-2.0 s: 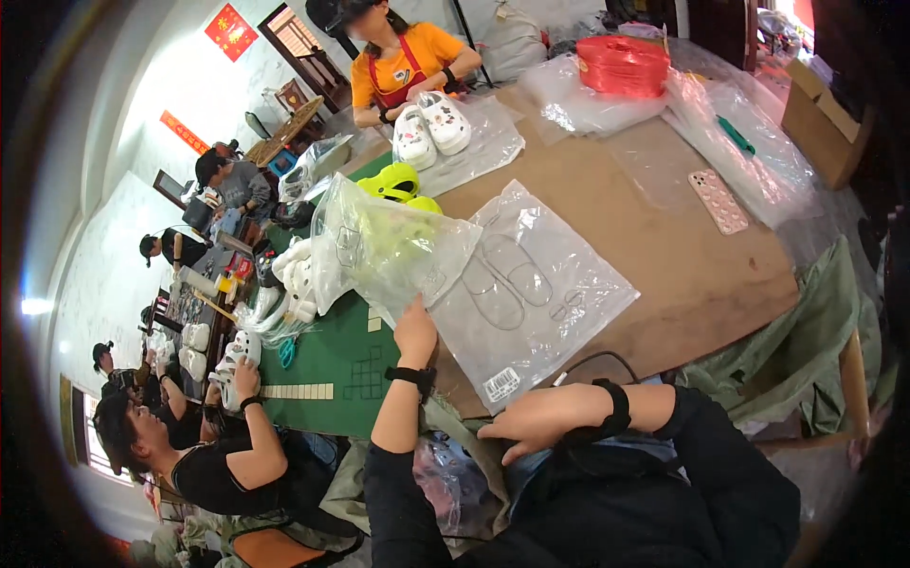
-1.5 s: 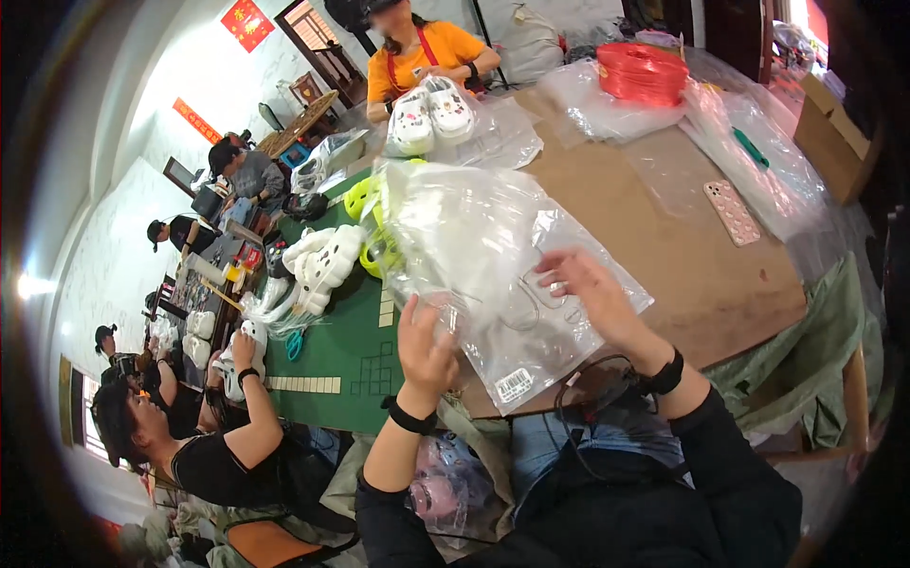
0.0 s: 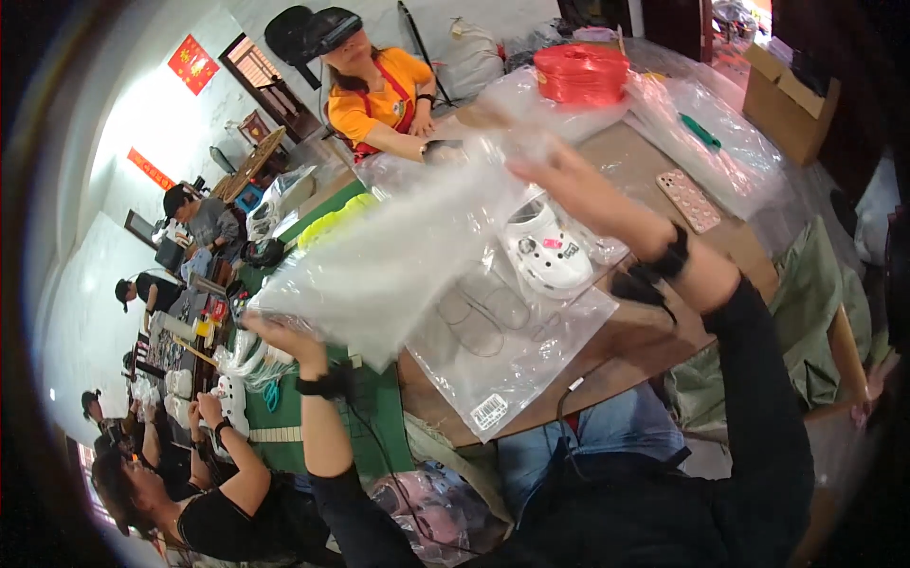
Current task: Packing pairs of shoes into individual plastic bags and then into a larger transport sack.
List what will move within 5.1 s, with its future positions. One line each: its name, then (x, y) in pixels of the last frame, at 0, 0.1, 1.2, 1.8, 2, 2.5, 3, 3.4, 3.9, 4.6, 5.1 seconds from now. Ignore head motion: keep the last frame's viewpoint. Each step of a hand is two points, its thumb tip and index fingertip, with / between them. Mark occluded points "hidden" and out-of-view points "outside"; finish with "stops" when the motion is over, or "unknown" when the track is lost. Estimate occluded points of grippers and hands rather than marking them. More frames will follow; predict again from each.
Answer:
clear plastic bag: (398, 256) (372, 168) (412, 171) stops
bagged pair of white clogs: (555, 244) (555, 244) (550, 236) (547, 239) (553, 237) (484, 260) (460, 344) (467, 347) (469, 346) (480, 337) (478, 337)
left hand: (270, 302)/(265, 300) (257, 261)/(234, 275) (532, 400)/(516, 360) (548, 401)/(521, 363) (548, 400)/(521, 365) (539, 394)/(503, 360) (390, 373)/(391, 358) (508, 448)/(428, 410) (473, 436)/(439, 408) (474, 480)/(456, 439) (463, 486)/(470, 461)
right hand: (520, 165)/(512, 143) (495, 91)/(501, 67) (527, 239)/(524, 193) (530, 239)/(546, 212) (530, 230)/(555, 207) (525, 205)/(519, 224) (515, 400)/(486, 365) (542, 452)/(528, 386) (555, 396)/(542, 381) (631, 340)/(624, 330) (641, 352)/(624, 332)

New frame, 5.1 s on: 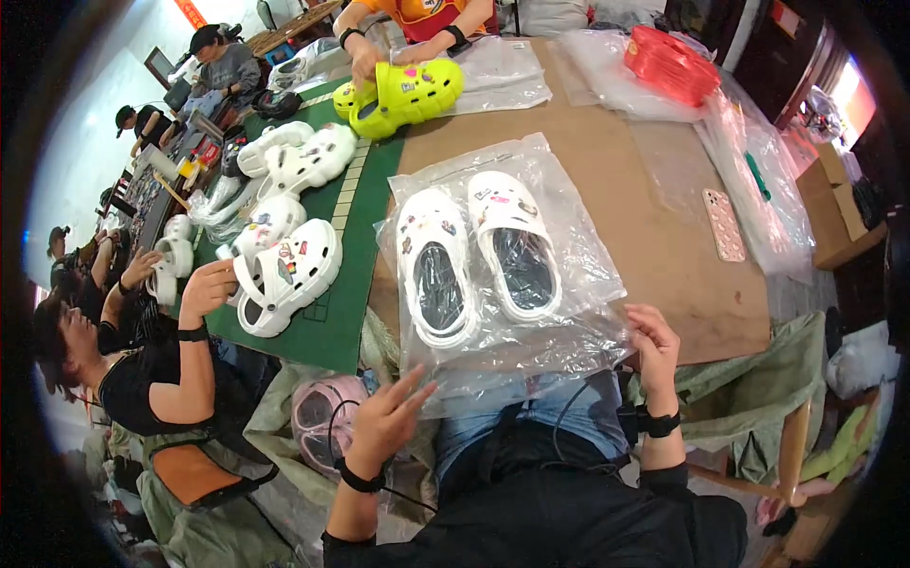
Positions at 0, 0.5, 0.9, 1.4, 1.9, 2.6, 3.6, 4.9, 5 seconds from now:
bagged pair of white clogs: (476, 256) (476, 256) (476, 265) (484, 282) (486, 284) (493, 281) (498, 278) (478, 232) (451, 268)
green woven sack: (306, 423) (306, 423) (306, 423) (306, 423) (306, 423) (306, 423) (306, 423) (306, 423) (329, 485)
left hand: (407, 409)/(426, 384) (437, 413)/(446, 380) (426, 380)/(429, 377) (405, 347)/(418, 355) (406, 343)/(399, 337) (448, 355)/(445, 337) (341, 409)/(337, 397) (308, 500)/(308, 504) (339, 499)/(350, 499)
right hand: (635, 340)/(630, 313) (610, 341)/(600, 314) (587, 340)/(585, 341) (592, 298)/(588, 307) (585, 291)/(599, 281) (479, 333)/(521, 301) (525, 273)/(538, 272) (501, 244)/(500, 247) (460, 279)/(459, 282)

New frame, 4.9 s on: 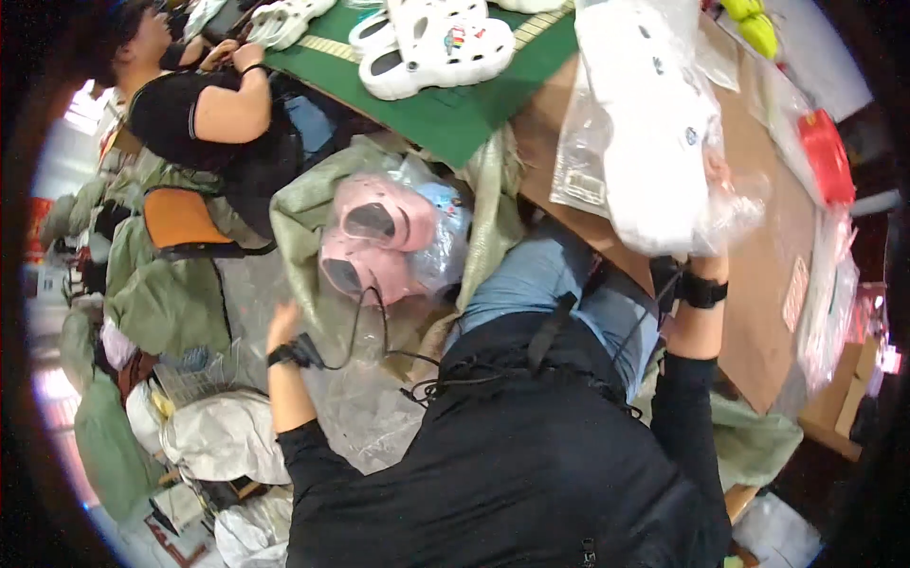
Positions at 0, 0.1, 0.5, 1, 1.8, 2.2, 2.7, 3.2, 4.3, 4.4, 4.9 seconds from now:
bagged pair of white clogs: (651, 128) (619, 136) (360, 209) (401, 246) (403, 240) (417, 215) (414, 215) (390, 230) (405, 200) stops
green woven sack: (384, 241) (380, 268) (368, 301) (324, 240) (336, 250) (339, 246) (345, 245) (345, 240) (374, 219) (380, 213) (400, 207)
left hand: (293, 293)/(288, 299) (325, 306)/(334, 313) (295, 277)/(302, 270) (201, 272)/(205, 255) (266, 244)/(246, 200) (330, 308)/(328, 242) (328, 261)/(338, 233) (253, 229)/(262, 212) (264, 146)/(273, 139) (281, 136)/(289, 128) (350, 196)/(332, 142)
right hand: (667, 150)/(659, 152) (623, 149)/(614, 153) (401, 205)/(400, 186) (441, 261)/(446, 239) (437, 324)/(392, 293) (436, 264)/(387, 244) (454, 221)/(416, 205) (467, 255)/(459, 228) (493, 239)/(495, 235) (493, 246)/(494, 242) (495, 234)/(498, 226)

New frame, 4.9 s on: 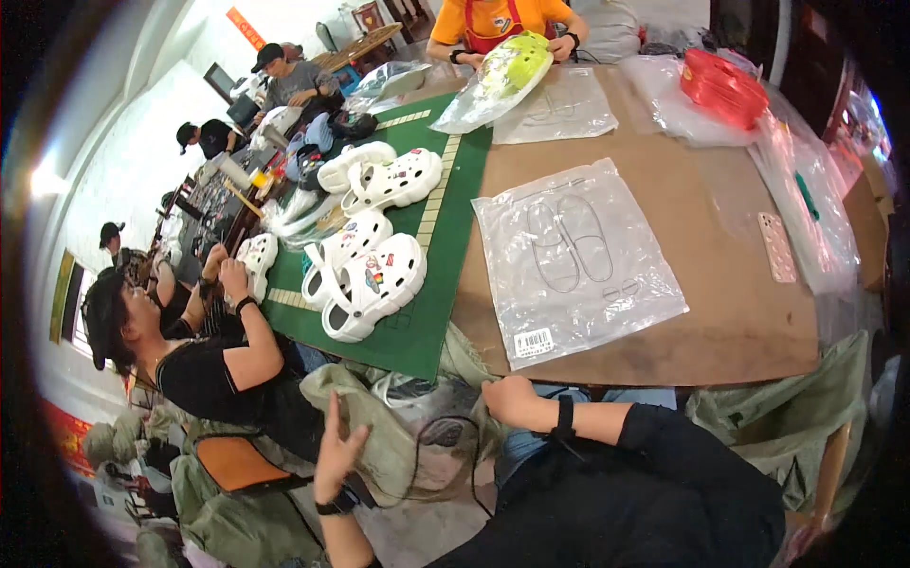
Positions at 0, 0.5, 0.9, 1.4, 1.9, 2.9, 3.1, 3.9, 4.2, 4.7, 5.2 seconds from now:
green woven sack: (405, 423) (401, 427) (411, 430) (388, 411) stops
pair of white clogs with charms: (363, 273) (363, 273) (363, 273) (363, 273) (367, 273) (570, 234) (602, 228) (571, 237) (576, 229) (629, 317) (619, 382)
printed plastic shoe bag with barcode: (573, 258) (573, 258) (573, 258) (573, 258) (573, 258) (573, 258) (573, 258) (569, 258) (573, 256) (559, 235) (568, 233)
left hand: (366, 426)/(333, 388) (416, 448)/(368, 424) (372, 398)/(358, 378) (356, 339)/(344, 328) (347, 273)/(332, 255) (561, 248)/(557, 233) (590, 317)/(591, 286) (562, 350)/(564, 333) (562, 347)/(567, 327) (567, 368)/(574, 319) (547, 311)/(555, 297)
right hand: (496, 399)/(496, 391) (494, 418)/(493, 412) (506, 429)/(498, 420) (516, 405)/(513, 387) (554, 369)/(550, 344) (614, 358)/(610, 351) (639, 274)/(648, 260) (553, 239)/(579, 222) (577, 218)/(592, 216) (671, 316)/(660, 279) (658, 394)/(640, 364)

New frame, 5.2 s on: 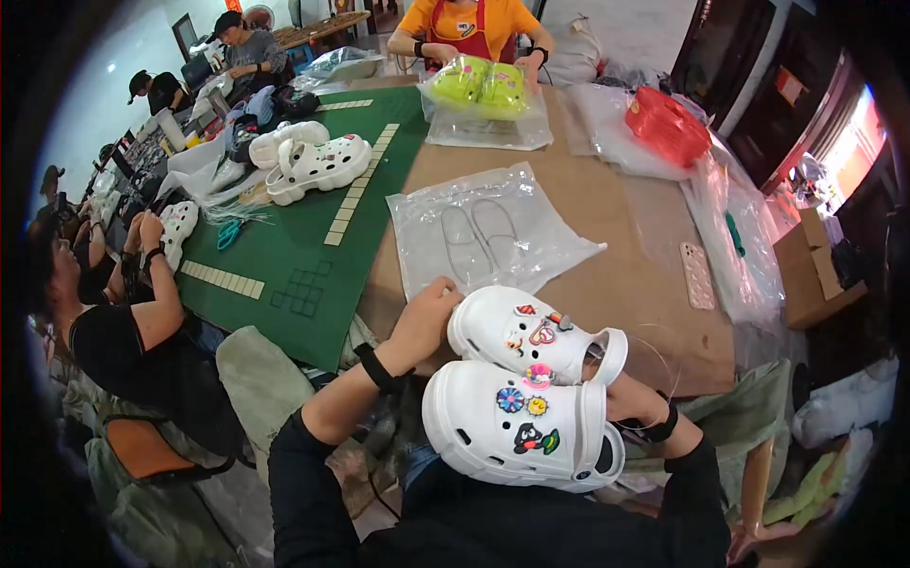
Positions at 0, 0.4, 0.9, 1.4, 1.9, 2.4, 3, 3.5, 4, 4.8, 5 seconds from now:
green woven sack: (291, 398) (291, 398) (291, 398) (291, 398) (314, 425) (295, 444) (266, 471) (254, 458) (259, 446) (261, 442) (270, 473)
pair of white clogs with charms: (526, 386) (522, 391) (548, 337) (572, 270) stops
printed plastic shoe bag with barcode: (483, 239) (489, 240) (479, 232) (537, 201) (522, 189) stops
pair of lime green clogs: (481, 87) (481, 87) (481, 87) (481, 87) (331, 207) (349, 241) (257, 417) (295, 442) (328, 409) hidden hidden
left hand: (454, 313)/(464, 299) (451, 316)/(466, 278) (462, 320)/(497, 295) (512, 351)/(526, 317) (305, 422)/(251, 377) (263, 459)/(247, 438) (202, 485)/(173, 450) (234, 516)/(181, 449) (176, 464)/(144, 419) (163, 510)/(148, 497) (164, 527)/(151, 523)
right hand: (566, 401)/(548, 370) (556, 394)/(539, 372) (576, 335)/(572, 321) (577, 268)/(591, 263) (383, 168)/(385, 136) (374, 215)/(370, 185) (288, 454)/(272, 448) (273, 437)/(259, 416) (357, 378)/(360, 360) (376, 381)/(371, 368) (397, 386)/(386, 370)

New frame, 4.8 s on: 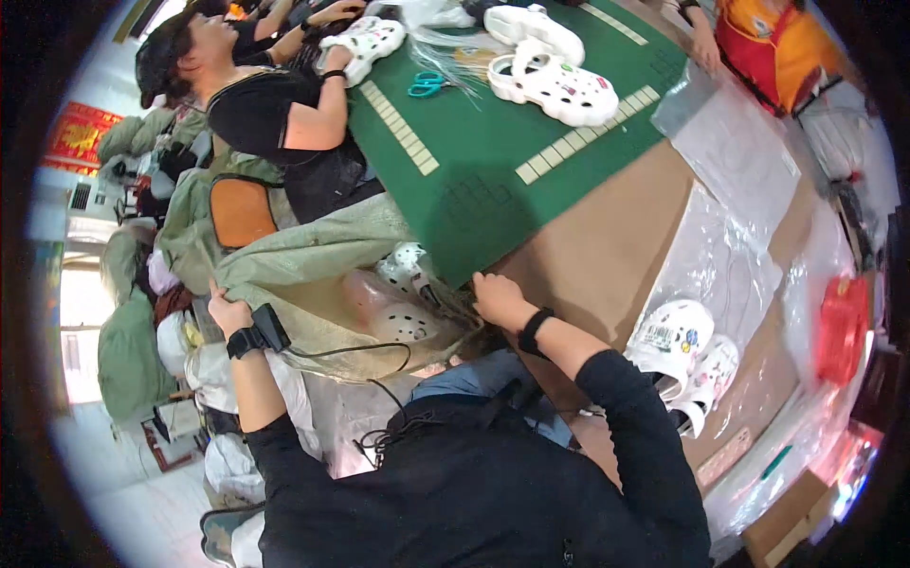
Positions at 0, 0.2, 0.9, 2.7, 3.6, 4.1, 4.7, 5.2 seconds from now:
green woven sack: (355, 291) (345, 300) (335, 304) (391, 337) (267, 391) (280, 321) (331, 317) (304, 315)
left hand: (234, 299)/(226, 282) (227, 312)/(216, 302) (235, 309)/(234, 287) (341, 373)/(357, 364) (237, 373)/(252, 357) (232, 236)/(248, 229) (241, 259)/(254, 238) (235, 299)/(233, 244)
right hand: (478, 300)/(482, 286) (489, 320)/(492, 301) (477, 355)/(456, 328) (478, 413)/(484, 412) (385, 377)/(377, 378) (439, 390)/(446, 393) (509, 461)/(503, 441) (382, 245)/(391, 250)

